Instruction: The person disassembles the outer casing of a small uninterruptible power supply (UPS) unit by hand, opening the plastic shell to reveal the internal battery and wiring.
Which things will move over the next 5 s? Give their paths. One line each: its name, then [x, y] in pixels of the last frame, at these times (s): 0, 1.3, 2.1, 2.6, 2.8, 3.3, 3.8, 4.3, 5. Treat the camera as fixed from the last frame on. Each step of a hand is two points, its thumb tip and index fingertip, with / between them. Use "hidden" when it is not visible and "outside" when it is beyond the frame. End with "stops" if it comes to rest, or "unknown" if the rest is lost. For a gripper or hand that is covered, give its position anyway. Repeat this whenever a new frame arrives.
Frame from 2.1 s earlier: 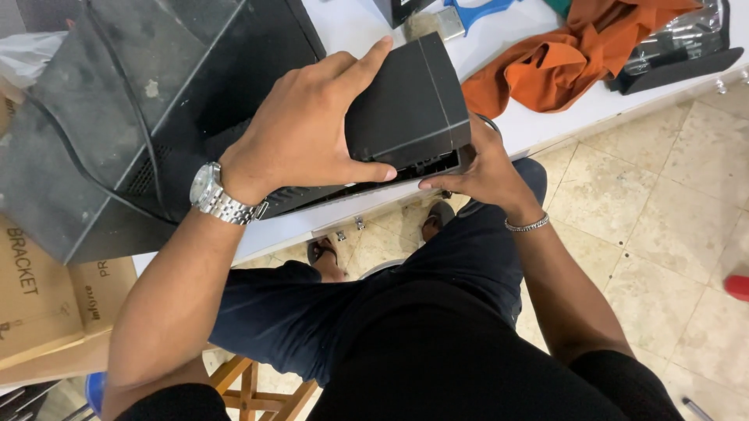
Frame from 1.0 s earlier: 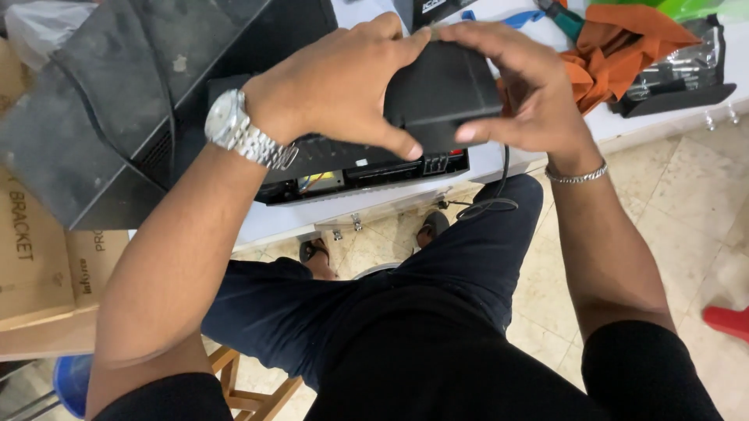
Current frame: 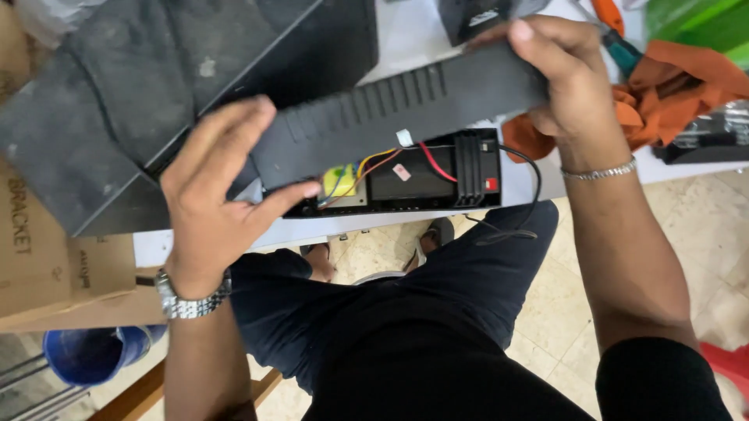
black ribbed plastic battery bracket: [468, 168] [466, 168] [467, 181] [474, 170] [471, 169] [574, 168] [550, 171] [501, 170] [495, 178]
left hand: [321, 183]/[263, 107] [318, 163]/[273, 123] [308, 183]/[257, 136] [313, 166]/[260, 124] [311, 166]/[260, 123] [309, 165]/[258, 124] stops
right hand: [507, 29]/[484, 39] [451, 197]/[462, 159] [444, 196]/[458, 175] [468, 205]/[470, 152] [461, 210]/[460, 155] [561, 202]/[588, 143] [543, 209]/[555, 147] [485, 216]/[503, 153] [479, 235]/[499, 157]

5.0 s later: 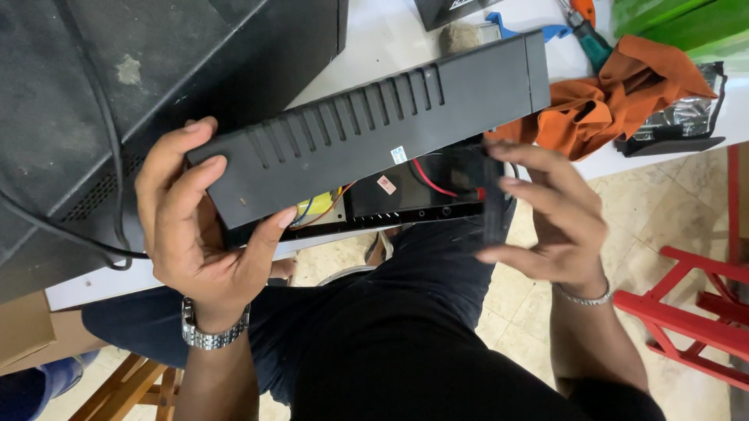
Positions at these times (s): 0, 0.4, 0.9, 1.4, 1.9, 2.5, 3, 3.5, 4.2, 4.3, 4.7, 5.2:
black ribbed plastic battery bracket: [493, 199] [544, 237] [488, 186] [464, 183] [463, 181] [463, 183] [467, 179] [465, 181] [457, 186] [455, 187] [458, 185] [461, 187]
left hand: [281, 203]/[217, 159] [283, 203]/[217, 160] [284, 205]/[220, 162] [284, 201]/[219, 160] [281, 200]/[218, 157] [289, 206]/[223, 159] [290, 207]/[224, 165] [295, 213]/[227, 171] [301, 229]/[231, 189] [302, 232]/[233, 192] [306, 233]/[235, 197] [304, 237]/[233, 203]
right hand: [477, 260]/[502, 181] [574, 231]/[531, 223] [456, 245]/[495, 130] [451, 225]/[463, 148] [452, 219]/[460, 153] [457, 216]/[460, 160] [477, 228]/[492, 174] [456, 214]/[461, 172] [447, 216]/[465, 162] [444, 216]/[458, 168] [451, 212]/[461, 166] [456, 213]/[472, 169]

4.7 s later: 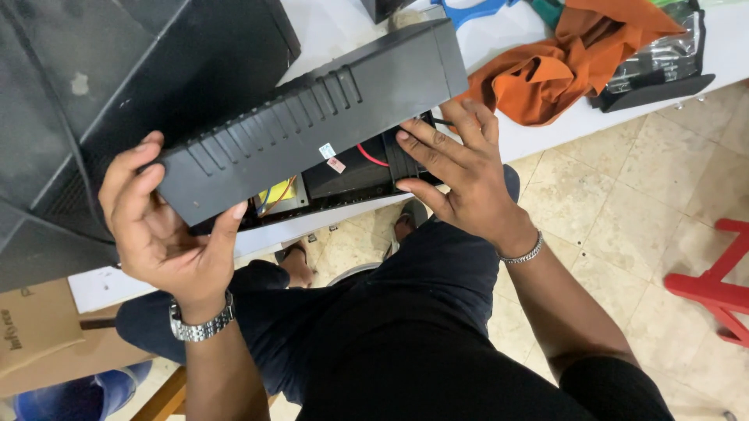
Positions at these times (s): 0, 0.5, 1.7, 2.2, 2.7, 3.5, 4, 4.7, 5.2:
black vented UPS cover: [312, 120] [313, 123] [307, 106] [297, 88] [298, 75] stops
black ribbed plastic battery bracket: [401, 157] [403, 157] [402, 151] [426, 165] [433, 216] [383, 194] [380, 191] [385, 193] [382, 181]
left hand: [236, 203]/[156, 169] [236, 208]/[156, 176] [230, 187]/[164, 146] [237, 158]/[164, 118] [245, 153]/[169, 109] [352, 133]/[362, 143] [357, 141]/[366, 148] [366, 151]/[386, 142] [353, 139]/[367, 147]
right hand: [398, 183]/[400, 138] [402, 183]/[408, 138] [387, 176]/[415, 161] [416, 197]/[442, 183] [441, 252]/[458, 234] [389, 227]/[398, 212] [369, 206]/[384, 199] [376, 191]/[386, 192] [371, 209]/[393, 194]

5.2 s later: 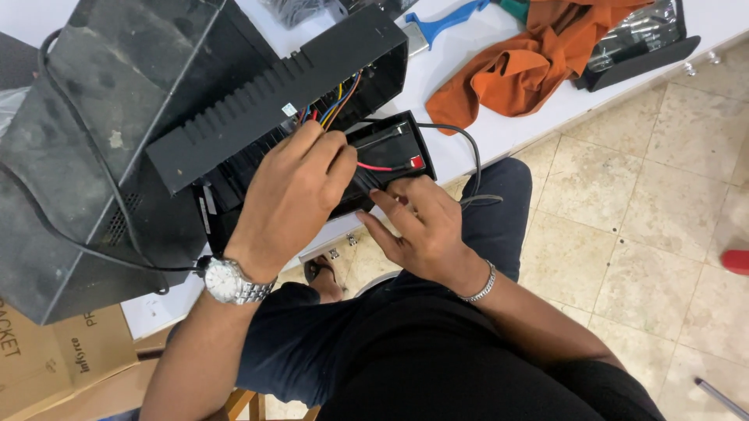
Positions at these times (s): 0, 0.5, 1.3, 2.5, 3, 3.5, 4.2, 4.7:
black ribbed plastic battery bracket: [364, 184] [351, 174] [342, 189] [356, 166] [361, 158] [366, 160] stops
left hand: [332, 150]/[346, 155] [360, 221]/[331, 170] [369, 208]/[317, 165] [374, 180]/[346, 152] [379, 178]/[350, 146] [378, 185]/[350, 145] [383, 195]/[352, 151] [379, 189]/[349, 159]
right hand: [358, 211]/[375, 194] [361, 209]/[374, 192] [343, 152]/[347, 144] [350, 146]/[353, 137] [421, 135]/[418, 136] [441, 148]/[437, 121] [405, 196]/[408, 102] [405, 197]/[408, 103]

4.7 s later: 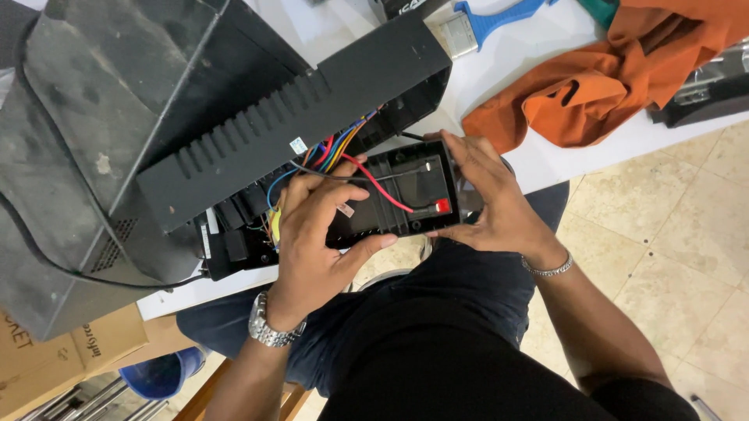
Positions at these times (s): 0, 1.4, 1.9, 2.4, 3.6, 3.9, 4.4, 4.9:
black ribbed plastic battery bracket: [389, 196] [402, 190] [410, 185] [405, 187] [402, 184] [403, 187] stops
left hand: [397, 237]/[367, 197] [412, 232]/[393, 165] [423, 227]/[401, 167] [415, 227]/[397, 165] [416, 239]/[397, 154] [416, 225]/[395, 159] [433, 231]/[403, 152] [433, 221]/[404, 152]
right hand: [425, 235]/[444, 131] [426, 234]/[443, 133] [424, 229]/[444, 134] [423, 228]/[439, 130] [425, 231]/[440, 130] [429, 252]/[441, 132] [433, 238]/[441, 144] [432, 240]/[444, 145]

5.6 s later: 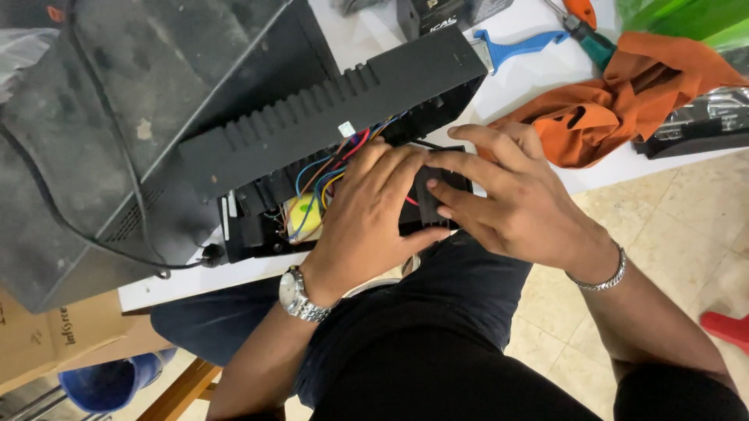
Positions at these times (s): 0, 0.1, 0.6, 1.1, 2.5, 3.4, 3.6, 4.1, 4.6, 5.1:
black vented UPS cover: [334, 113] [334, 113] [334, 113] [334, 113] [333, 116] [343, 146] [344, 153] [364, 168] [356, 185] [361, 196]
black ribbed plastic battery bracket: [431, 196] [429, 195] [429, 197] [427, 202] [428, 202] [454, 189] [453, 190] [464, 213] [463, 221] [463, 221]
left hand: [449, 232]/[427, 157] [442, 244]/[412, 128] [378, 207]/[382, 197] [390, 216]/[385, 202] [184, 234]/[201, 170] [245, 194]/[240, 152] [257, 190]/[246, 149] [228, 264]/[214, 179] [241, 293]/[217, 207] [251, 299]/[227, 219]
right hand: [433, 204]/[431, 186] [432, 212]/[433, 191] [430, 213]/[431, 191] [436, 206]/[431, 178] [439, 212]/[430, 187] [473, 200]/[458, 182] [475, 200]/[456, 179] [470, 209]/[476, 183] [515, 188]/[518, 200] [522, 233]/[534, 116]

